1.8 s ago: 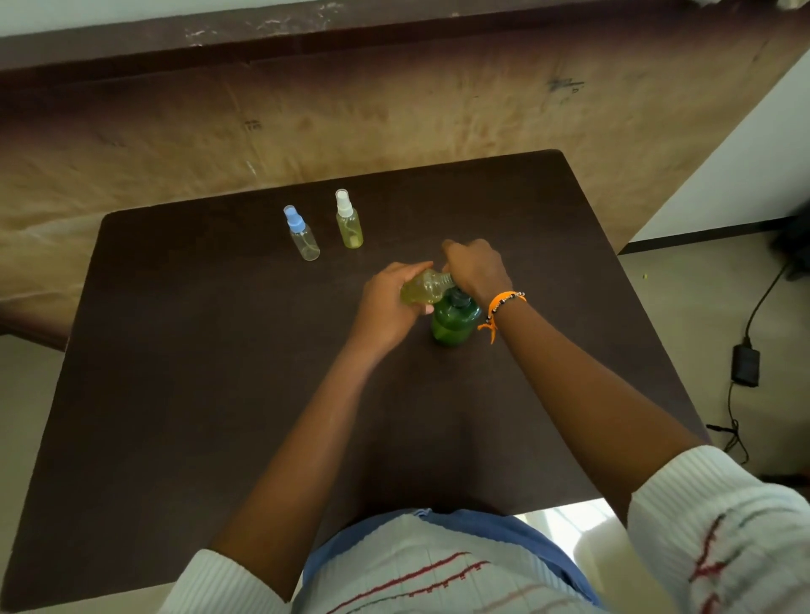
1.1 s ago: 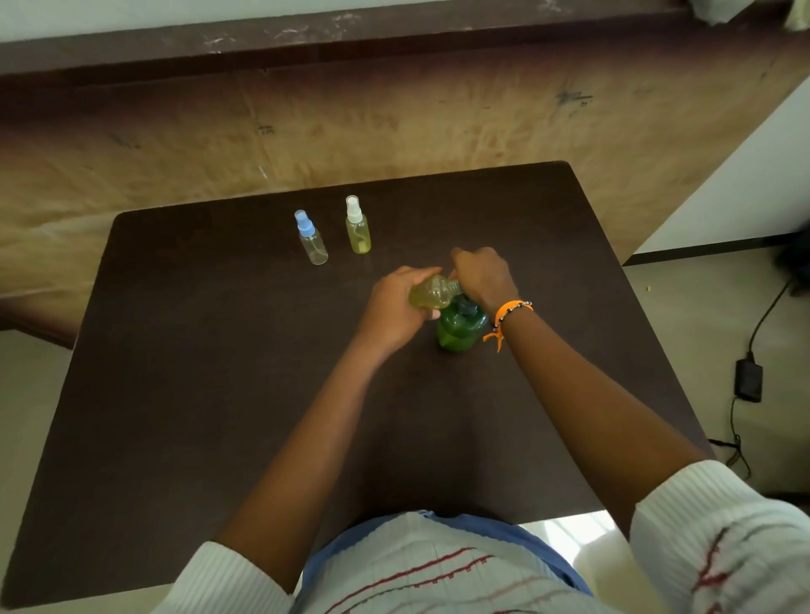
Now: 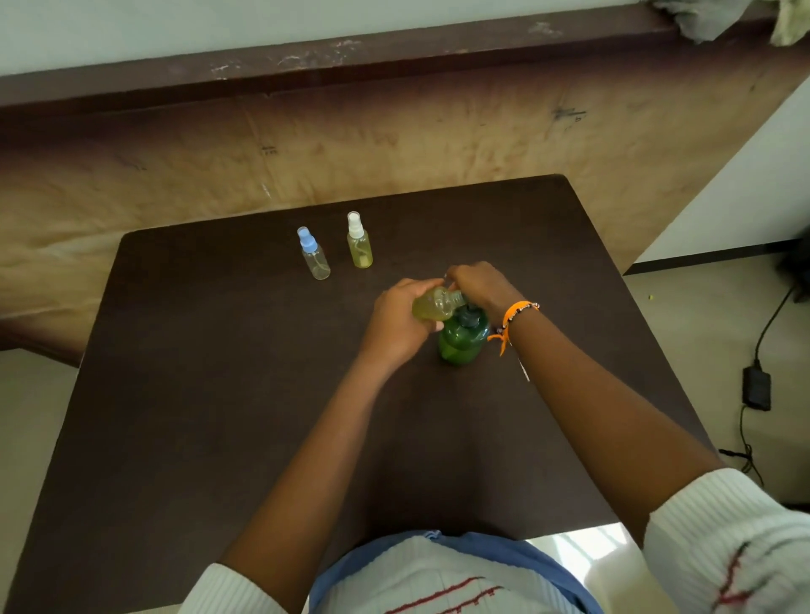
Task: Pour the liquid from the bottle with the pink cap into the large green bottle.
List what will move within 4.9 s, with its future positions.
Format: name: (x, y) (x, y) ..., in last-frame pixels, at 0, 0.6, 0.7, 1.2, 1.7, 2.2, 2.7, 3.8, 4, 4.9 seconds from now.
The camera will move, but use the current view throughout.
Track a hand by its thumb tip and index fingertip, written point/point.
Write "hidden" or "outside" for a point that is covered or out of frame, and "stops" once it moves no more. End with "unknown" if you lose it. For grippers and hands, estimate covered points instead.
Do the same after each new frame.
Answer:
left hand: (443, 326)/(444, 278) (439, 329)/(437, 281) (440, 329)/(436, 280) (442, 330)/(431, 275) (441, 329)/(434, 290) (443, 328)/(437, 291) (442, 328)/(435, 291) (442, 329)/(427, 279) stops

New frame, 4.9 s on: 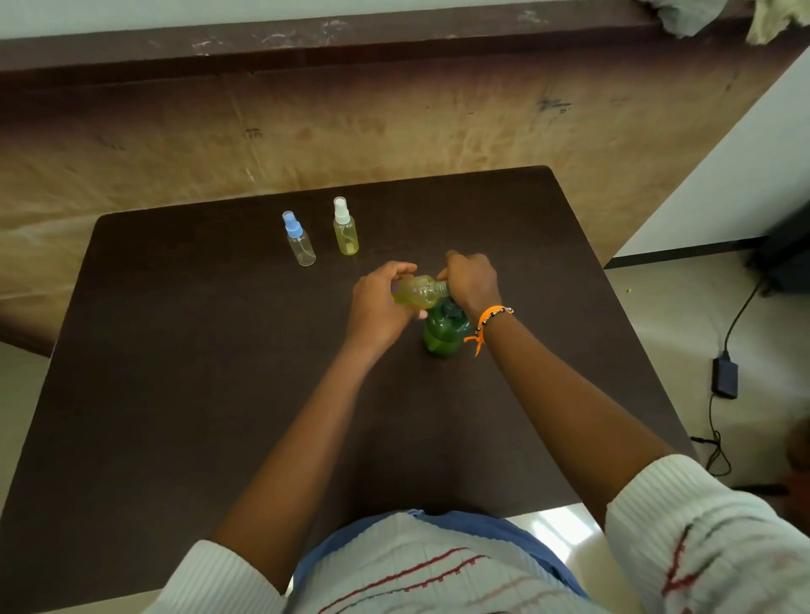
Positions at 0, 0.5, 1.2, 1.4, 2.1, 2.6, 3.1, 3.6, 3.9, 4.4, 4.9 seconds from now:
right hand: (447, 256)/(434, 276) (434, 246)/(429, 281) (435, 240)/(424, 280) (443, 240)/(438, 272) (443, 234)/(442, 269) (442, 221)/(427, 274) (447, 220)/(440, 263) stops

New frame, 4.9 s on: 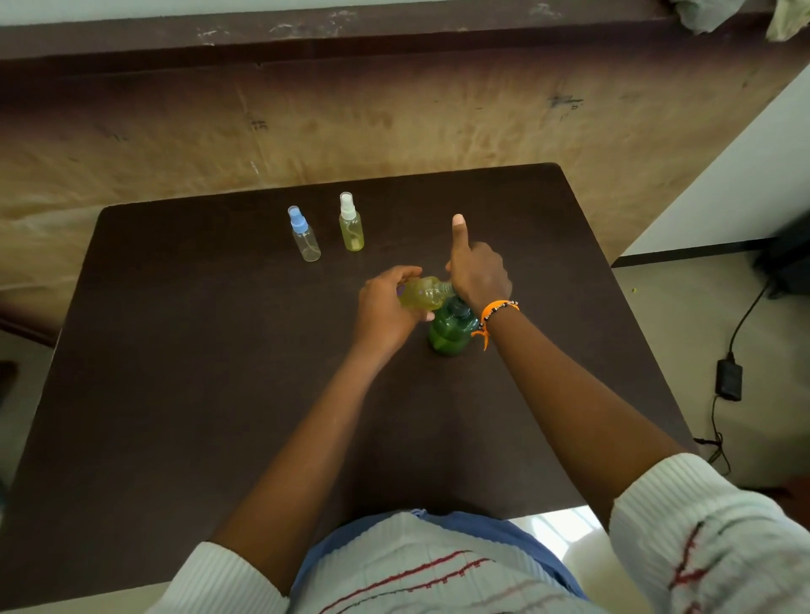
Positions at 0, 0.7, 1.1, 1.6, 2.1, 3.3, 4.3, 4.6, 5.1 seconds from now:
left hand: (436, 314)/(419, 268) (435, 317)/(419, 270) (435, 315)/(418, 270) (436, 317)/(419, 272) (435, 319)/(419, 273) (436, 318)/(424, 281) stops
right hand: (457, 213)/(446, 265) (457, 219)/(442, 267) (459, 216)/(434, 274) (460, 227)/(455, 261) (453, 232)/(457, 261) stops

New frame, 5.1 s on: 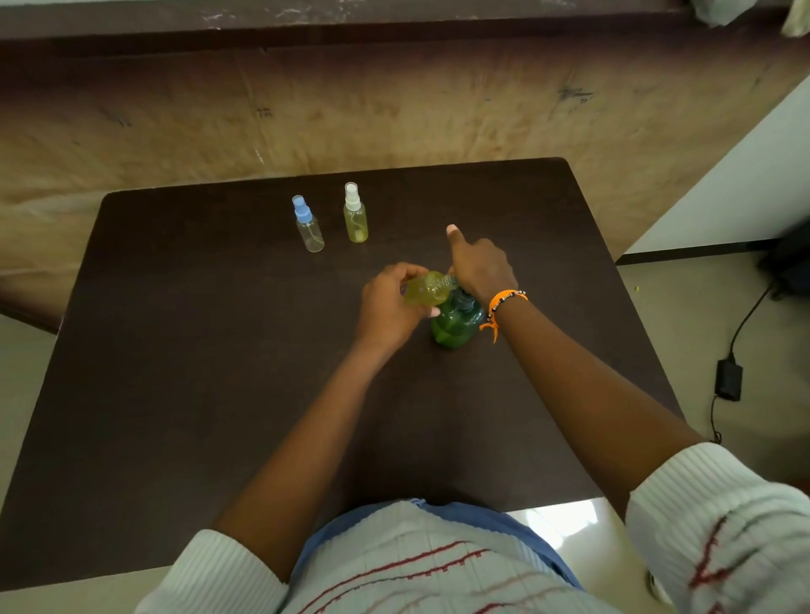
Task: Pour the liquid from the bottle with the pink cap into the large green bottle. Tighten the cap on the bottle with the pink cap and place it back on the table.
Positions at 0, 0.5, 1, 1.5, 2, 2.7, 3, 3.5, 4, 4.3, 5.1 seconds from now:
clear bottle of yellow liquid: (427, 290) (426, 291) (427, 290) (425, 295) (426, 298) (430, 300) (430, 300) (419, 293) (409, 273) (415, 236) (439, 185)
pink spray cap with tube: hidden hidden hidden hidden hidden hidden hidden (499, 311) (498, 287) (537, 114) (460, 112)
left hand: (441, 312)/(429, 276) (441, 313)/(430, 276) (440, 313)/(430, 277) (438, 314)/(428, 281) (441, 316)/(431, 288) (443, 315)/(433, 288) (442, 316)/(432, 289) (433, 304)/(421, 280) (424, 278)/(411, 252) (432, 244)/(415, 213) (464, 193)/(447, 149)
right hand: (452, 224)/(462, 255) (449, 223)/(459, 256) (447, 222)/(454, 260) (451, 226)/(450, 265) (463, 227)/(442, 273) (461, 230)/(463, 254) (466, 227)/(445, 270) (514, 276)/(505, 281) (493, 287)/(497, 294) (523, 128)/(537, 99) (449, 144)/(440, 106)

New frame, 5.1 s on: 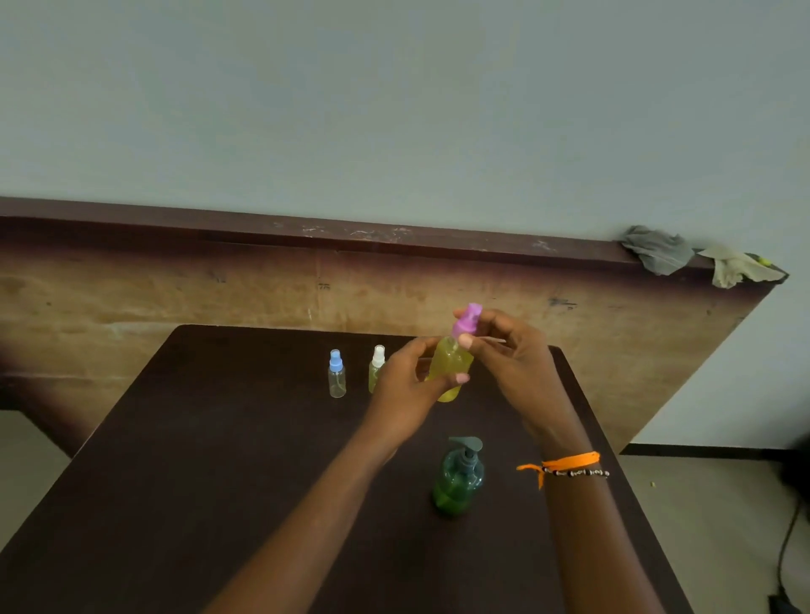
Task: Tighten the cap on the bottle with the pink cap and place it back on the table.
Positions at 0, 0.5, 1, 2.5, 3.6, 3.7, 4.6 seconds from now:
clear bottle of yellow liquid: (449, 365) (452, 376) (450, 373) (429, 361) (447, 378) (441, 373) (415, 383)
pink spray cap with tube: (467, 322) (467, 330) (467, 327) (445, 315) (455, 332) (452, 330) (420, 366)
left hand: (468, 373)/(457, 340) (471, 384)/(462, 349) (470, 382)/(459, 345) (443, 361)/(442, 332) (456, 378)/(459, 360) (451, 372)/(453, 349) (391, 405)/(397, 393)
right hand: (458, 339)/(454, 316) (470, 345)/(469, 308) (462, 340)/(473, 291) (436, 325)/(435, 292) (445, 341)/(439, 324) (443, 340)/(438, 326) (421, 377)/(418, 369)

